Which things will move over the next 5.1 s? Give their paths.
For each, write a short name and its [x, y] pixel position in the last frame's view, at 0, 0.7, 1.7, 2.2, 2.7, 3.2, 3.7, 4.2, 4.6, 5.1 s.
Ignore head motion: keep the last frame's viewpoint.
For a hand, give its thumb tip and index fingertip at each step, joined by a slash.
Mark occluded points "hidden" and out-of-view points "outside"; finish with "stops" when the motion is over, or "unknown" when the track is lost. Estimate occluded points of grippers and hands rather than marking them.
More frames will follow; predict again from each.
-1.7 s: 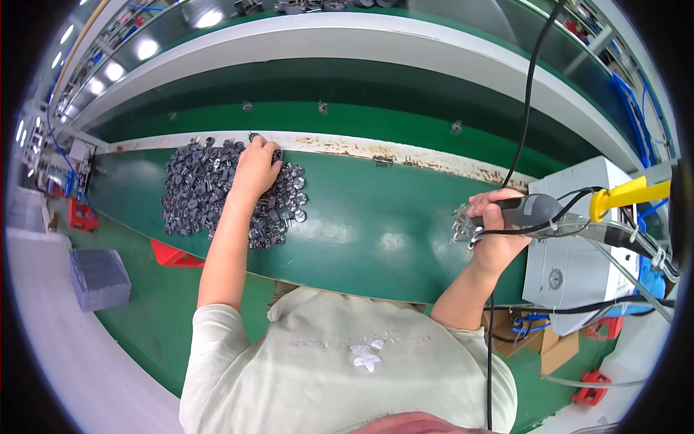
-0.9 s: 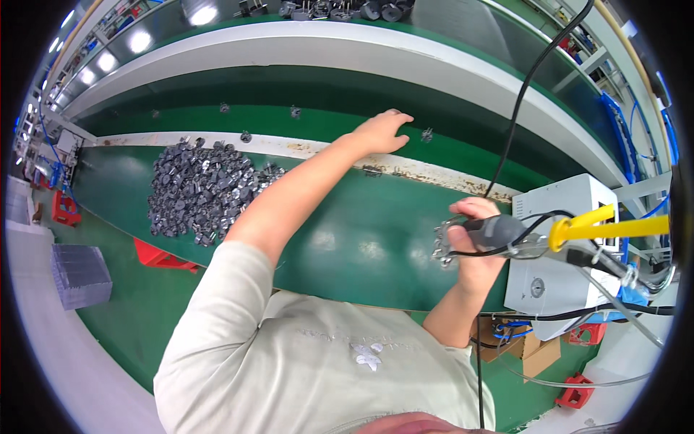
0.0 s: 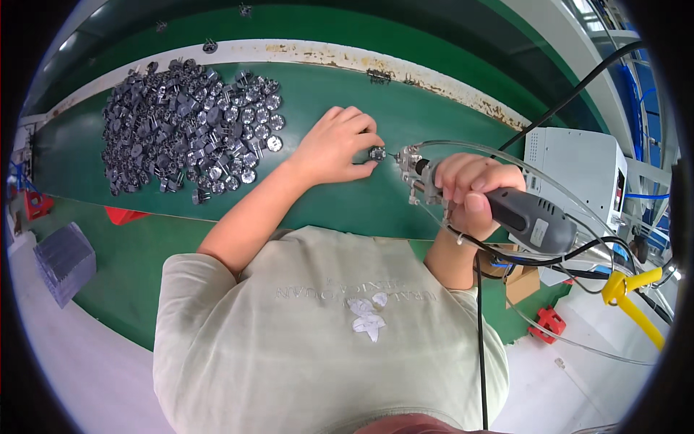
grey electric screwdriver: [510, 209] [501, 202] [497, 195] [496, 197] [496, 197] [509, 215] [512, 228] [510, 210] [499, 199] [496, 198]
round black plug insert: [376, 154] [365, 147] [357, 145] [355, 148] stops
right hand: [471, 201]/[481, 183] [464, 194]/[471, 177] [455, 189]/[464, 169] [450, 193]/[466, 173] [448, 192]/[466, 173] [480, 224]/[489, 192] [484, 239]/[494, 204] [481, 215]/[488, 184] [464, 199]/[474, 174] [461, 199]/[471, 174]

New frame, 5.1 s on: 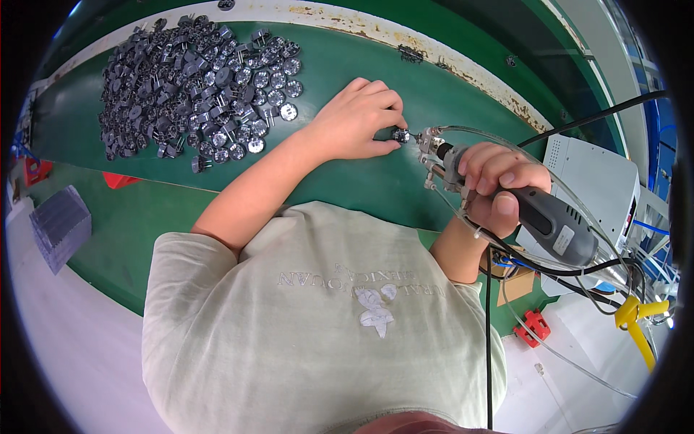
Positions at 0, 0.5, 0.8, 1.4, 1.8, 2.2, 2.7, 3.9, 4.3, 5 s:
grey electric screwdriver: [531, 210] [524, 186] [527, 198] [528, 213] [523, 211] [545, 222] [547, 222] [522, 217] stops
right hand: [498, 205]/[508, 179] [474, 156]/[487, 155] [471, 181]/[495, 170] [491, 199]/[498, 182] [470, 197]/[492, 182] [513, 201]/[520, 186] [517, 199]/[530, 187] [483, 204]/[494, 187] [482, 208]/[491, 188] [481, 209]/[491, 188]

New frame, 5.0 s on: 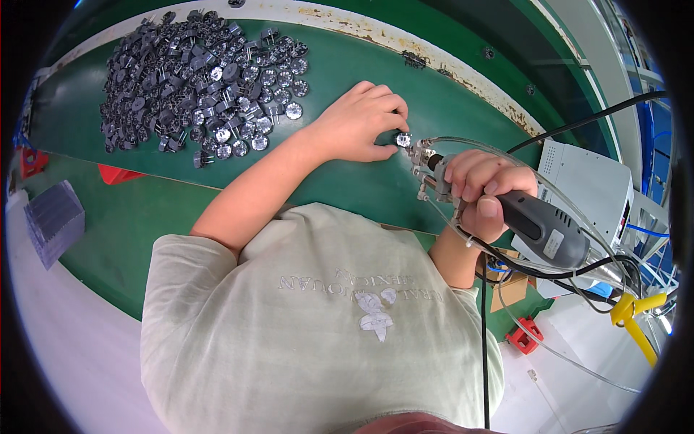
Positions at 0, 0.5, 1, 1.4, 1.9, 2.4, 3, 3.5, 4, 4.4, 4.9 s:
grey electric screwdriver: [522, 216] [504, 213] [564, 254] [542, 230] [531, 227] [548, 235] [530, 214] [527, 209] [524, 209] [507, 194] [533, 217]
round black plug insert: [403, 139] [402, 141] [402, 107] hidden hidden hidden hidden hidden hidden hidden hidden
round black plug insert: [489, 53] [489, 53] [489, 53] [489, 53] hidden hidden [405, 140] [402, 140] stops
left hand: [389, 147]/[401, 131] [389, 146]/[398, 134] [392, 110]/[397, 96] outside [433, 28]/[438, 23] [378, 112]/[397, 101] [386, 149]/[397, 132] stops
right hand: [484, 205]/[492, 187] [438, 182]/[465, 180] [534, 245]/[543, 219] [507, 212]/[527, 198] [487, 206]/[511, 195] [528, 240]/[534, 207] [483, 190]/[501, 181] [484, 189]/[497, 179] [485, 189]/[496, 178] [441, 163]/[468, 164] [495, 205]/[500, 187]

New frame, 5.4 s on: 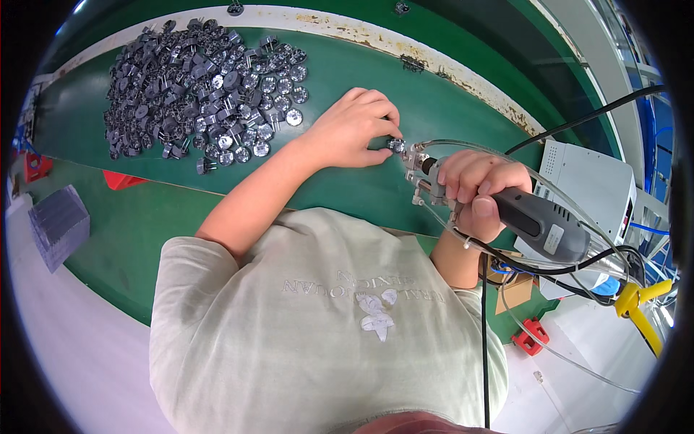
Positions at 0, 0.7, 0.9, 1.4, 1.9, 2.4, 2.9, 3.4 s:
grey electric screwdriver: [520, 215] [504, 215] [494, 210] [553, 225] [551, 230] [534, 215] [528, 206] [516, 183]
round black plug insert: [396, 145] [396, 146] [399, 147] [363, 133] [363, 133] hidden hidden hidden
round black plug insert: [401, 8] [401, 8] [401, 8] [414, 11] [419, 45] [416, 141] stops
left hand: [384, 152]/[395, 138] [384, 152]/[393, 139] [385, 153]/[393, 140] [396, 29]/[392, 13] [392, 62]/[400, 39] [388, 148]/[401, 128] [390, 147]/[397, 133] [389, 149]/[396, 135]
right hand: [480, 203]/[486, 187] [437, 191]/[461, 185] [418, 190]/[446, 181] [516, 207]/[529, 191] [521, 216]/[526, 200] [503, 204]/[505, 184] [491, 191]/[494, 174] [450, 155]/[472, 157]

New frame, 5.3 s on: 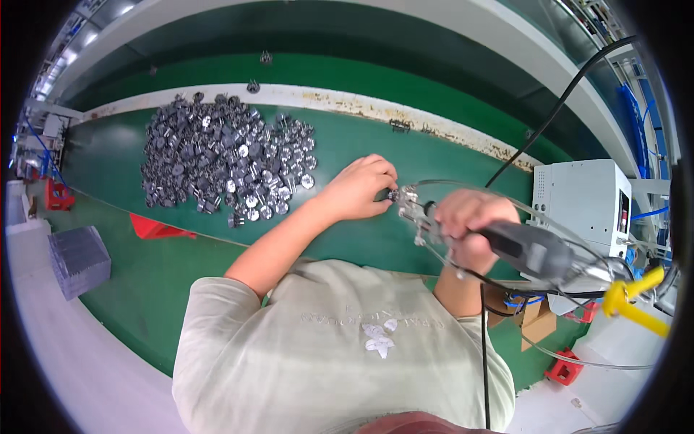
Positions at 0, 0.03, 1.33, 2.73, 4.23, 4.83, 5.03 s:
grey electric screwdriver: [512, 242] [524, 248] [503, 225] [487, 209] [470, 218] [512, 241] [503, 236]
round black plug insert: hidden hidden [394, 191] [394, 193] [395, 193] [384, 49] [380, 72]
round black plug insert: [394, 195] [398, 191] [267, 66] stops
left hand: [390, 197]/[393, 185] [391, 195]/[394, 183] [392, 203]/[396, 189] [393, 203]/[397, 188] [389, 202]/[395, 190] [394, 77]/[397, 56] [424, 90]/[443, 86]
right hand: [453, 230]/[463, 216] [478, 242]/[481, 225] [472, 221]/[473, 207] [438, 206]/[457, 199] [414, 211]/[433, 204] [469, 231]/[484, 218] [461, 229]/[478, 217]

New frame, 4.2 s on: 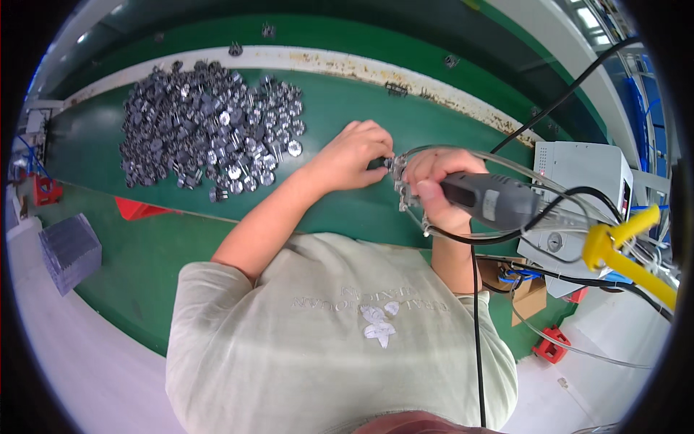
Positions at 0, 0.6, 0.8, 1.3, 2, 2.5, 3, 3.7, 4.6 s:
grey electric screwdriver: [473, 193] [517, 219] [507, 214] [523, 219] [523, 226] [508, 209] [504, 204] [502, 205] [521, 214]
round black plug insert: [389, 163] [378, 7] [373, 31] [373, 31] [373, 31] [373, 31] hidden hidden hidden
round black plug insert: [451, 61] [451, 61] [451, 61] [451, 61] [406, 152] [395, 158] [389, 158] [387, 157] [382, 161]
left hand: [381, 172]/[387, 159] [386, 41]/[390, 19] [419, 55]/[438, 52] [408, 109]/[425, 99] [378, 173]/[391, 167] [379, 173]/[386, 154] stops
right hand: [411, 183]/[433, 176] [471, 207]/[487, 193] [462, 205]/[481, 191] [487, 208]/[498, 195] [487, 221]/[497, 201] [466, 203]/[477, 186] [469, 202]/[475, 181] [468, 201]/[470, 181] [472, 208]/[482, 190]

